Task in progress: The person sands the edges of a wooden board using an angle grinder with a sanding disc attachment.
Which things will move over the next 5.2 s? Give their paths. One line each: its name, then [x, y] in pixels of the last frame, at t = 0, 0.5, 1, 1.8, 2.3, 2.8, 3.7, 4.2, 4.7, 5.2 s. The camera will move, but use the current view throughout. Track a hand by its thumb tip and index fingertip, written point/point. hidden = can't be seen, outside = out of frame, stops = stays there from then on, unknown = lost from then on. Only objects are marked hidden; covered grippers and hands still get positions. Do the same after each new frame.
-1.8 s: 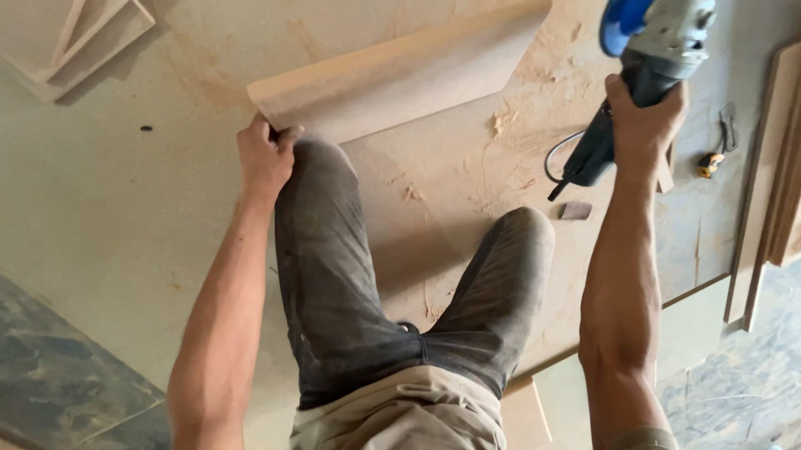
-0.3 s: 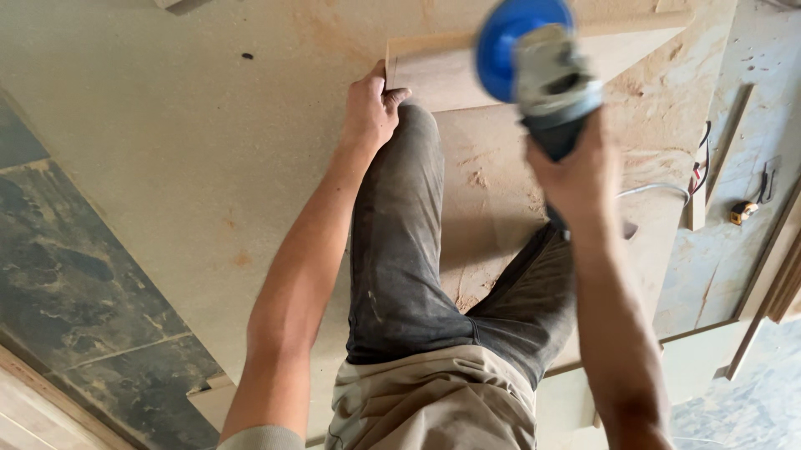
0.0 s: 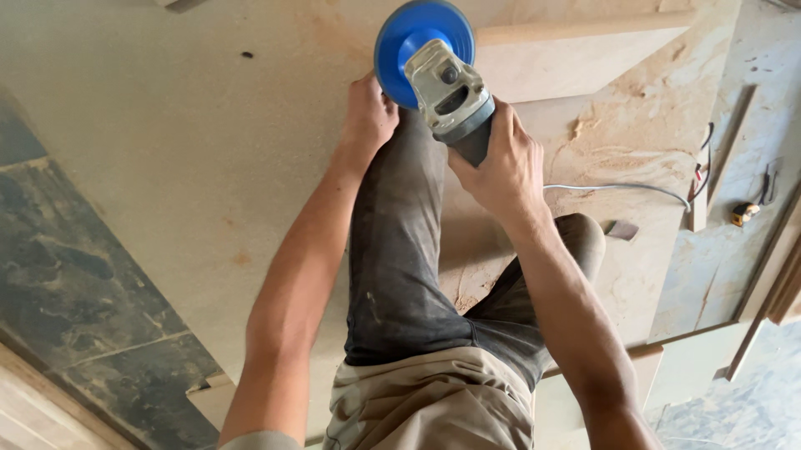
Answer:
angle grinder with blue sanding disc: [457, 110] [688, 133] [629, 123] [528, 105] [760, 137] [493, 118] [574, 100] [712, 101] [685, 129] [516, 80]
rectangular wooden board: [532, 63] [501, 68] [516, 71] [561, 58] [518, 66] [530, 54] [472, 54] [493, 44] [505, 50] [550, 37]
left hand: [393, 88]/[392, 79] [393, 88]/[384, 72] [400, 88]/[394, 70] [397, 88]/[391, 71] [393, 86]/[388, 71] [392, 83]/[382, 68] [381, 77]/[366, 71] [381, 72]/[370, 64] [394, 79]/[378, 64] [407, 71]/[395, 55]
right hand: [457, 151]/[492, 106] [669, 139]/[691, 124] [599, 144]/[616, 125] [519, 146]/[560, 102] [749, 133]/[758, 129] [482, 161]/[526, 132] [549, 129]/[595, 108] [683, 99]/[729, 81] [705, 119]/[677, 118] [499, 111]/[540, 80]

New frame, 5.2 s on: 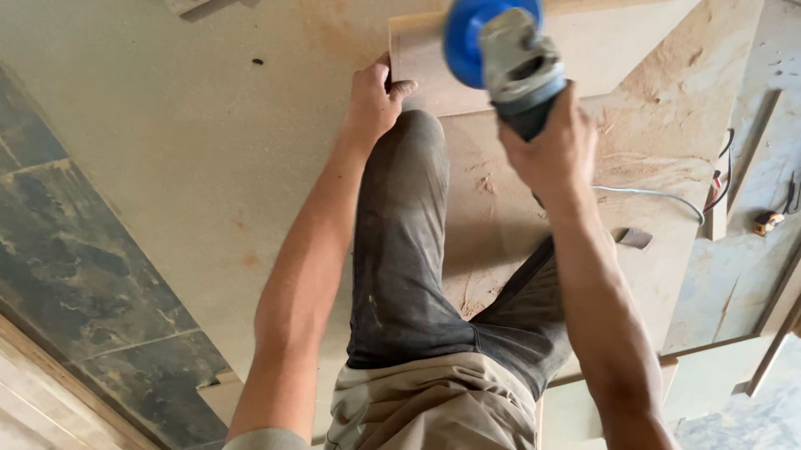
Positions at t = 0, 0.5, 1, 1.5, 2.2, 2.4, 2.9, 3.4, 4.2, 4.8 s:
angle grinder with blue sanding disc: [523, 90] [529, 88] [613, 79] [487, 86] [618, 91] [530, 79] [571, 77] [666, 120] [456, 90] [672, 91]
rectangular wooden board: [557, 48] [556, 50] [514, 65] [555, 55] [513, 72] [582, 56] [455, 79] [521, 61] [536, 53] [514, 63]
left hand: [415, 81]/[403, 65] [412, 82]/[404, 62] [414, 85]/[405, 68] [406, 93]/[406, 74] [412, 90]/[406, 75] [413, 90]/[406, 76] [411, 90]/[405, 77] [406, 86]/[396, 64] [397, 85]/[394, 75] [402, 81]/[395, 60]
right hand: [506, 121]/[547, 90] [516, 115]/[558, 86] [581, 112]/[624, 74] [481, 125]/[523, 86] [597, 120]/[635, 82] [517, 121]/[556, 76] [561, 123]/[600, 72] [664, 124]/[665, 111] [451, 126]/[491, 91] [633, 112]/[672, 88]

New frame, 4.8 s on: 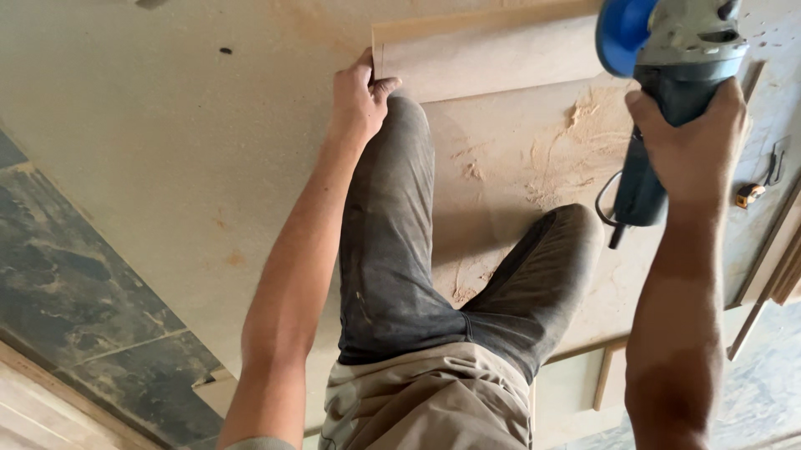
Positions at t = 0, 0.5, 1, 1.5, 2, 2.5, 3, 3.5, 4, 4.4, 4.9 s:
angle grinder with blue sanding disc: [678, 81] [467, 96] [717, 97] [566, 104] [768, 103] [514, 99] [732, 114] [715, 180] [687, 179] [670, 168] [633, 186]
rectangular wooden board: [513, 53] [529, 48] [500, 58] [555, 48] [501, 49] [525, 43] [497, 41] [565, 39] [547, 31] [543, 26] [740, 69]
left hand: [397, 75]/[389, 53] [389, 85]/[387, 71] [391, 78]/[380, 66] [388, 78]/[369, 71] [383, 75]/[367, 70] [371, 77]/[352, 69] [379, 74]/[364, 60] [499, 47]/[488, 18] [436, 27]/[436, 3] [439, 16]/outside [689, 118]/[672, 110]
right hand: [638, 104]/[679, 78] [465, 134]/[504, 91] [681, 117]/[721, 88] [561, 149]/[608, 120] [734, 115]/[771, 98] [504, 141]/[548, 115] [716, 103]/[740, 97] [706, 179]/[705, 172] [688, 176]/[683, 169] [671, 174]/[654, 156] [643, 189]/[624, 172]

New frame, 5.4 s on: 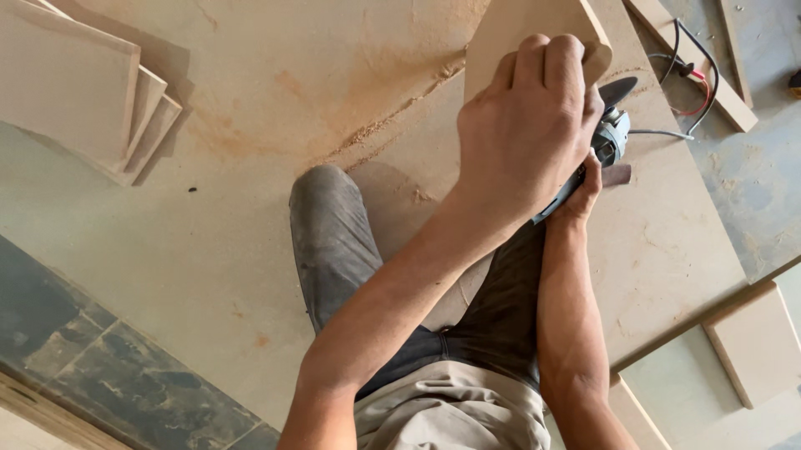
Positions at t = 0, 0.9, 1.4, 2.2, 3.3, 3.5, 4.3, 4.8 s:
angle grinder with blue sanding disc: [603, 145] [579, 154] [575, 135] [629, 175] [255, 157] [239, 163] [465, 75] [240, 163]
rectangular wooden board: [526, 27] [507, 41] [390, 61] [352, 73] [287, 99] [328, 32] [278, 86] [319, 15]
left hand: [589, 78]/[566, 56] [490, 104]/[482, 77] [328, 109]/[314, 81] [317, 95]/[303, 65] [253, 101]/[230, 83] [250, 102]/[236, 88] [245, 107]/[217, 89] [246, 101]/[227, 83]
right hand: [589, 153]/[571, 128] [589, 151]/[569, 142] [580, 135]/[562, 128] [637, 206]/[606, 158] [280, 206]/[312, 155] [272, 214]/[295, 155] [431, 123]/[499, 76] [281, 213]/[300, 157]

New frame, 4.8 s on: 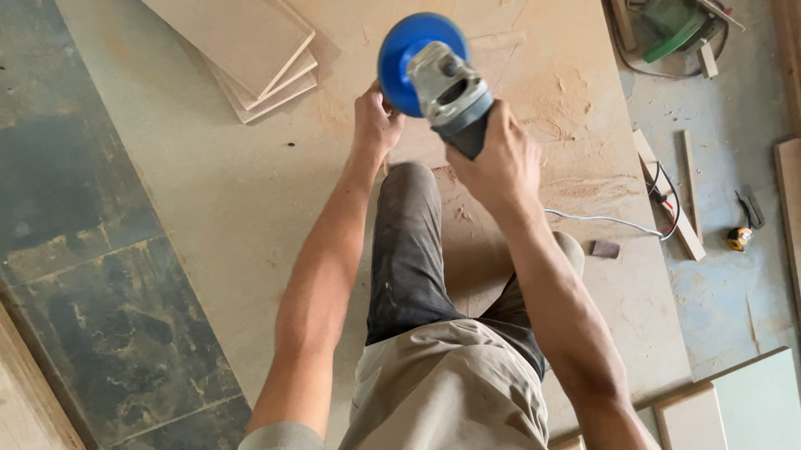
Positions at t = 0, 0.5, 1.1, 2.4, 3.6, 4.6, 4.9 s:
angle grinder with blue sanding disc: [451, 103] [527, 97] [509, 106] [507, 108] [518, 108] [613, 90] [491, 100]
rectangular wooden board: [482, 69] [440, 107] [430, 109] [429, 116] [432, 111] [451, 94] [435, 125]
right hand: [452, 146]/[491, 110] [511, 133]/[553, 105] [492, 145]/[539, 114] [492, 149]/[534, 117] [501, 147]/[544, 117] [577, 124]/[627, 100] [482, 142]/[523, 110]

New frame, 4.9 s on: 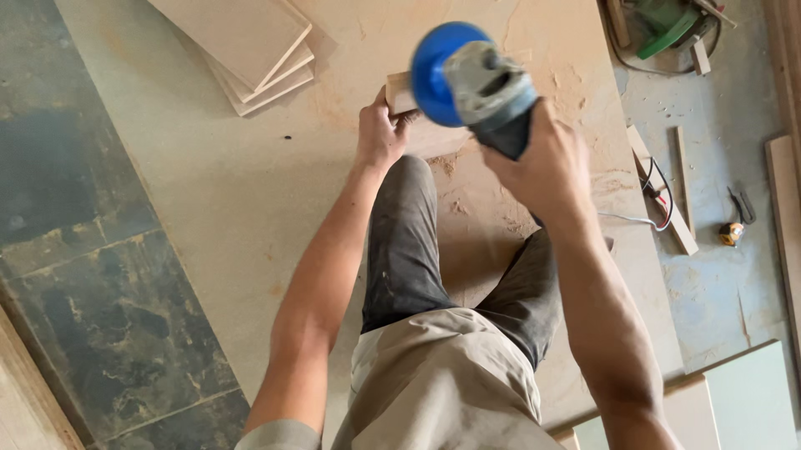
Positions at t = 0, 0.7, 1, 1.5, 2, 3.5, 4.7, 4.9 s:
angle grinder with blue sanding disc: [494, 103] [631, 106] [614, 95] [472, 96] [644, 95] [610, 83] [538, 116] [468, 90]
rectangular wooden board: [436, 127] [455, 102] [452, 103] [439, 140] [457, 104] [448, 113] [439, 96] [426, 106]
left hand: [416, 108]/[406, 91] [421, 111]/[411, 96] [424, 110]/[411, 96] [409, 117]/[408, 102] [421, 114]/[409, 97] [420, 121]/[407, 108] [407, 98]/[394, 80] [407, 96]/[394, 79]
right hand: [485, 144]/[526, 113] [606, 135]/[649, 110] [587, 133]/[630, 97] [478, 143]/[517, 95] [619, 126]/[664, 91] [601, 124]/[634, 69] [510, 136]/[538, 116] [453, 123]/[495, 106]

